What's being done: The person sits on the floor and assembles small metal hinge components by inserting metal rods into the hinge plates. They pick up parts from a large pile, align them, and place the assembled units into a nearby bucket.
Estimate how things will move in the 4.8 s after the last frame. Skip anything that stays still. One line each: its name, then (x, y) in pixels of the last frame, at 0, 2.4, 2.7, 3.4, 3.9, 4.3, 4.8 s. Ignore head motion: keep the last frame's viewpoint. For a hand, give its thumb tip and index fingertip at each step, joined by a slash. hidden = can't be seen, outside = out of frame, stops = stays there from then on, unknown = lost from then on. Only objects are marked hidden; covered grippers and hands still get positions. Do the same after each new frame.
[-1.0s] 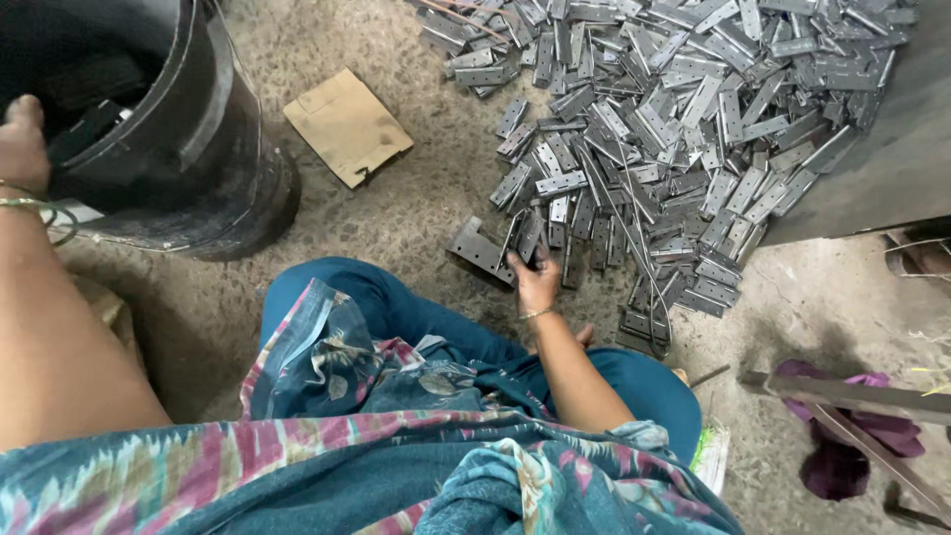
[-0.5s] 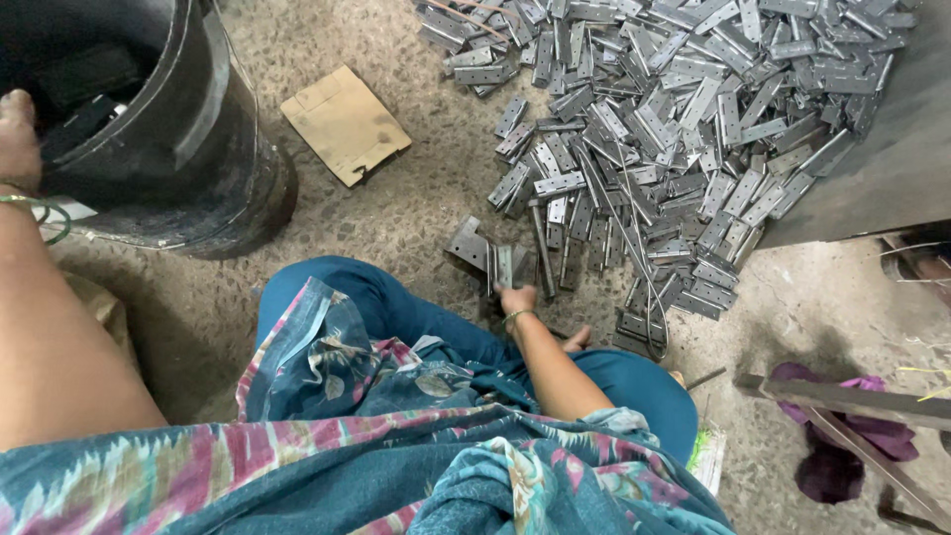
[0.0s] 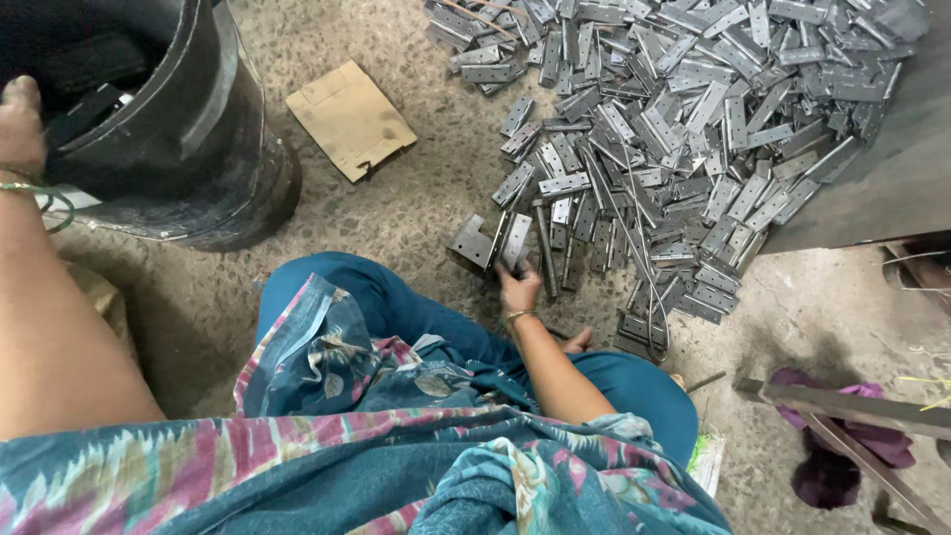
steel hinge: (513, 242) (524, 234) (537, 218) (511, 253) (460, 119) (385, 120) hidden
long bent metal wire: (642, 238) (642, 238) (642, 238) (642, 238) (642, 238) (642, 238) (636, 213)
right hand: (495, 265)/(502, 259) (517, 254)/(529, 234) (537, 237)/(550, 226) (520, 258)/(523, 248) (464, 127)/(467, 118) (377, 119)/(363, 112) (631, 277)/(647, 272)

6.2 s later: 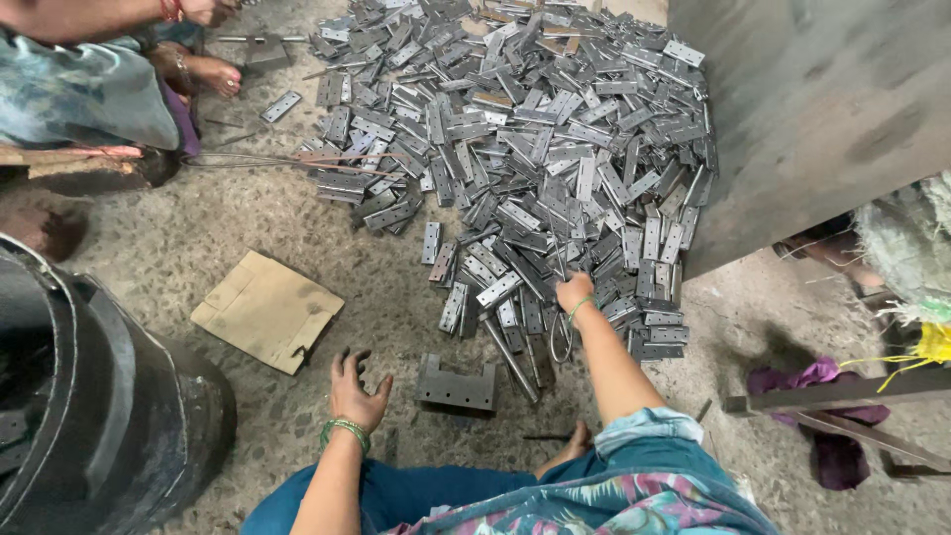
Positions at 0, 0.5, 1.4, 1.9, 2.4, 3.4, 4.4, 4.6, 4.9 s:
long bent metal wire: (562, 275) (540, 308) (546, 271) (570, 330) (617, 298) (632, 319) stops
steel hinge: hidden hidden hidden hidden hidden (526, 340) (478, 373) (480, 379) (474, 383)
left hand: (389, 378)/(366, 351) (392, 376)/(371, 350) (390, 379)/(369, 357) (390, 377)/(371, 356) (389, 382)/(369, 361) (430, 385)/(412, 361) (430, 395)/(417, 373) (432, 398)/(420, 376) (442, 401)/(430, 381)
right hand: (555, 280)/(560, 268) (542, 326)/(543, 301) (569, 310)/(569, 287) (579, 363)/(578, 332) (648, 355)/(641, 328) (533, 340)/(539, 329) (479, 387)/(479, 380) (474, 382)/(476, 380) (469, 388)/(466, 390)

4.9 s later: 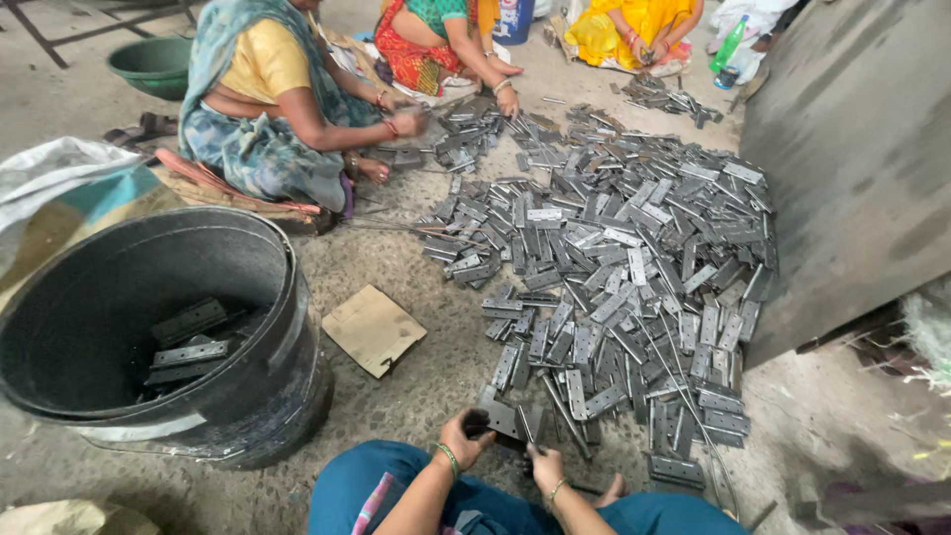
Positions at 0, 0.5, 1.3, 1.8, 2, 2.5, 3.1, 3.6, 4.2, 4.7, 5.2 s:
steel hinge: (526, 428) (498, 427) (495, 436) (489, 444) (477, 443) (470, 418) (484, 416) (478, 409) (484, 417) (498, 428) (543, 504)
large steel bolt: (565, 416) (565, 416) (565, 416) (565, 416) (565, 416) (560, 413) (523, 391) (483, 370) (477, 395) (508, 410) (589, 394)
left hand: (495, 432)/(487, 413) (493, 423)/(488, 409) (491, 430)/(484, 423) (491, 442)/(484, 436) (482, 438)/(475, 434) (468, 437)/(464, 416) (479, 435)/(475, 414) (478, 428)/(471, 408) (489, 434)/(462, 420) (496, 447)/(481, 424) (526, 511)/(530, 481)
right hand: (521, 430)/(518, 434) (503, 440)/(494, 436) (508, 446)/(503, 449) (507, 455)/(504, 454) (564, 432)/(571, 429) (571, 460)/(585, 439) (534, 423)/(544, 413) (505, 400)/(506, 376) (511, 420)/(486, 390) (528, 434)/(525, 411) (589, 431)/(596, 425)

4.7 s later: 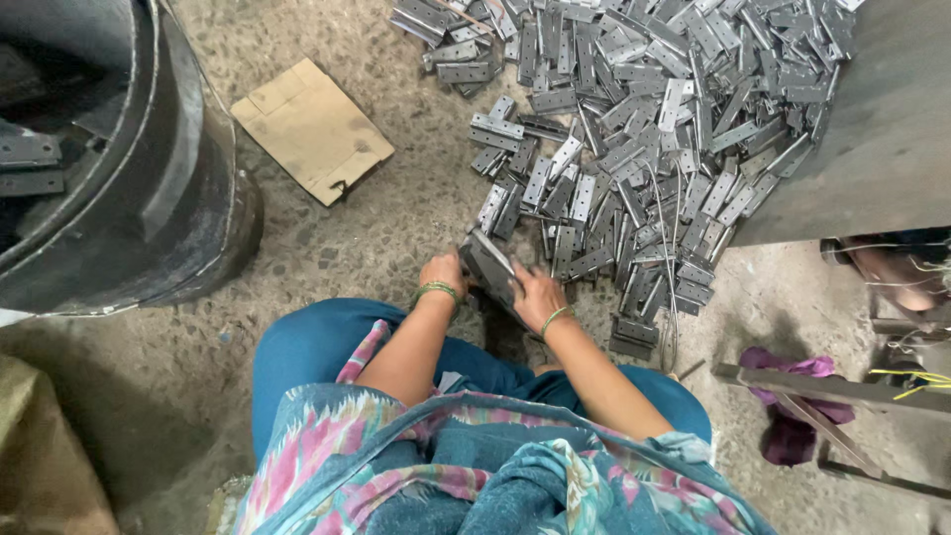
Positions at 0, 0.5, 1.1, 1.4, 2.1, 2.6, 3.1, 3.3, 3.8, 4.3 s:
steel hinge: (473, 265) (507, 341) (507, 308) (511, 281) (502, 287) (507, 291) (500, 286) (498, 284) (494, 281) (495, 308)
large steel bolt: (498, 257) (588, 254) (573, 259) (577, 248) (556, 246) (551, 248) (535, 248) (533, 245) (540, 251) (527, 248)
left hand: (468, 283)/(453, 257) (491, 346)/(497, 319) (489, 308)/(489, 297) (491, 291)/(501, 279) (479, 289)/(493, 272) (478, 277)/(496, 290) (490, 299)/(487, 291) (492, 307)/(488, 291) (490, 309)/(475, 288) (486, 308)/(472, 286)
right hand: (510, 281)/(511, 256) (574, 286)/(581, 280) (561, 286)/(571, 279) (559, 273)/(565, 270) (537, 279)/(546, 267) (531, 275)/(541, 264) (520, 279)/(533, 263) (513, 283)/(524, 266) (509, 283)/(528, 269) (505, 281)/(525, 268)

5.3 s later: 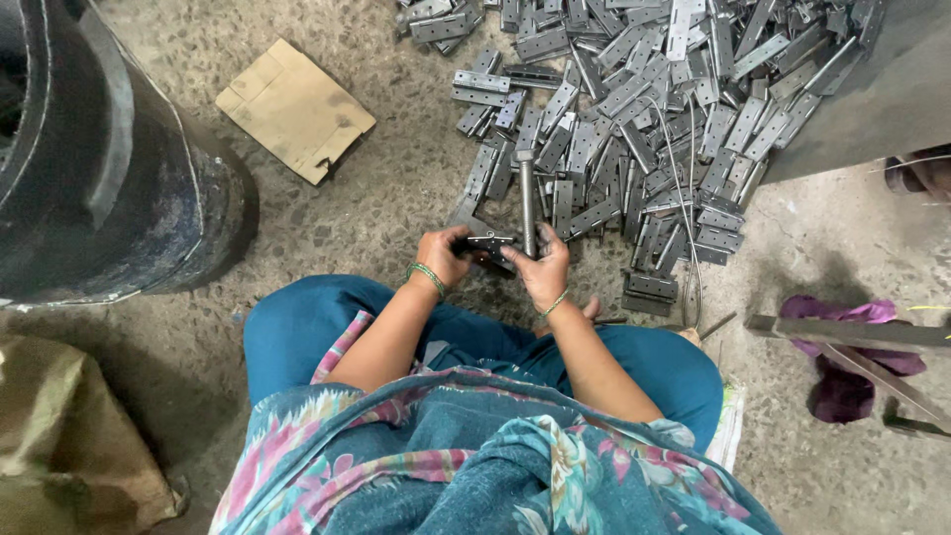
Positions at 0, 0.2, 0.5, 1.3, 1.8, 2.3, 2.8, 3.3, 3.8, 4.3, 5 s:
steel hinge: (484, 244) (470, 226) (479, 227) (468, 222) (426, 211) outside hidden hidden hidden hidden hidden
large steel bolt: (528, 204) (548, 199) (562, 204) (518, 211) (523, 227) (529, 243) (535, 259) stops
steel hinge: (563, 207) (563, 207) (563, 207) (563, 207) (563, 207) (527, 196) (459, 243) (466, 264) (448, 249) (457, 283) (372, 228)
left hand: (481, 252)/(472, 241) (456, 236)/(460, 224) (457, 237)/(464, 228) (452, 236)/(457, 222) (419, 210)/(395, 199) outside outside outside (191, 154)/(145, 133) (440, 258)/(444, 255) (357, 212)/(363, 207)
right hand: (505, 247)/(523, 229) (539, 232)/(540, 233) (563, 255)/(558, 243) (526, 242)/(532, 235) (522, 229)/(540, 213) (521, 199)/(532, 193) (474, 231)/(473, 242) (455, 228)/(463, 233) (464, 219)/(462, 223) (453, 274)/(451, 271) (556, 226)/(608, 218)

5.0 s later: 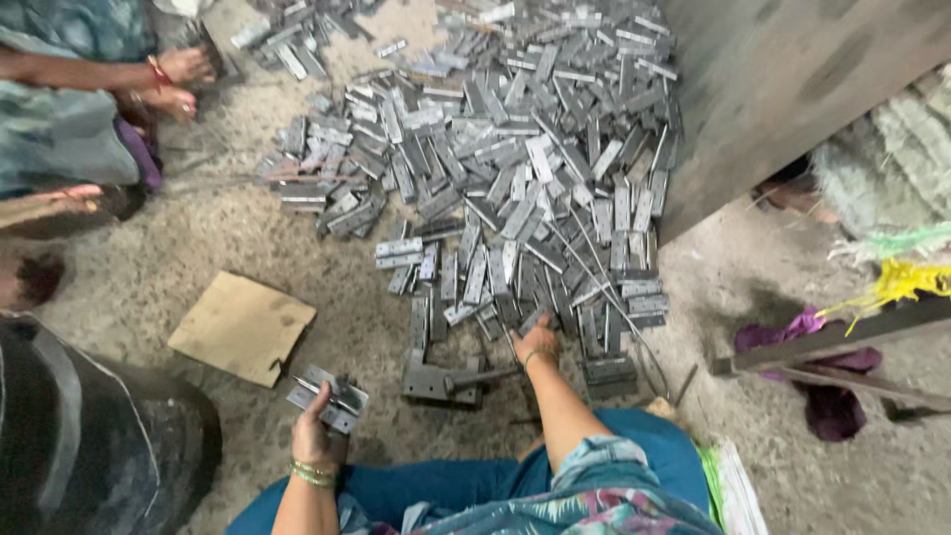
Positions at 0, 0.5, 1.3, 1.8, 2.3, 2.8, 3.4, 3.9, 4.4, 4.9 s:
steel hinge: (328, 398) (329, 392) (336, 394) (329, 405) (264, 398) (265, 370) (277, 395) (254, 444) (267, 452) (235, 503)
steel hinge: (535, 321) (526, 293) (436, 375) (389, 369) (364, 366) (371, 364) (365, 360) (343, 378) (347, 385) (369, 387)
steel hinge: (419, 321) (419, 321) (419, 321) (419, 321) (419, 321) (423, 310) (424, 339) (432, 368) (445, 375) (398, 407)
left hand: (324, 382)/(329, 375) (347, 362)/(346, 351) (349, 354)/(352, 349) (367, 370)/(380, 361) (378, 375)/(366, 365) (376, 366)/(364, 361) (365, 357)/(354, 360) (351, 372)/(340, 371) (359, 377)/(345, 377) (404, 390)/(384, 375)
right hand: (510, 328)/(553, 306) (538, 301)/(530, 304) (450, 371)/(446, 365) (415, 372)/(416, 360) (461, 322)/(457, 298) (448, 317)/(435, 312) (464, 327)/(451, 331) (449, 385)/(447, 382) (451, 393)/(463, 383) (427, 404)/(429, 383)

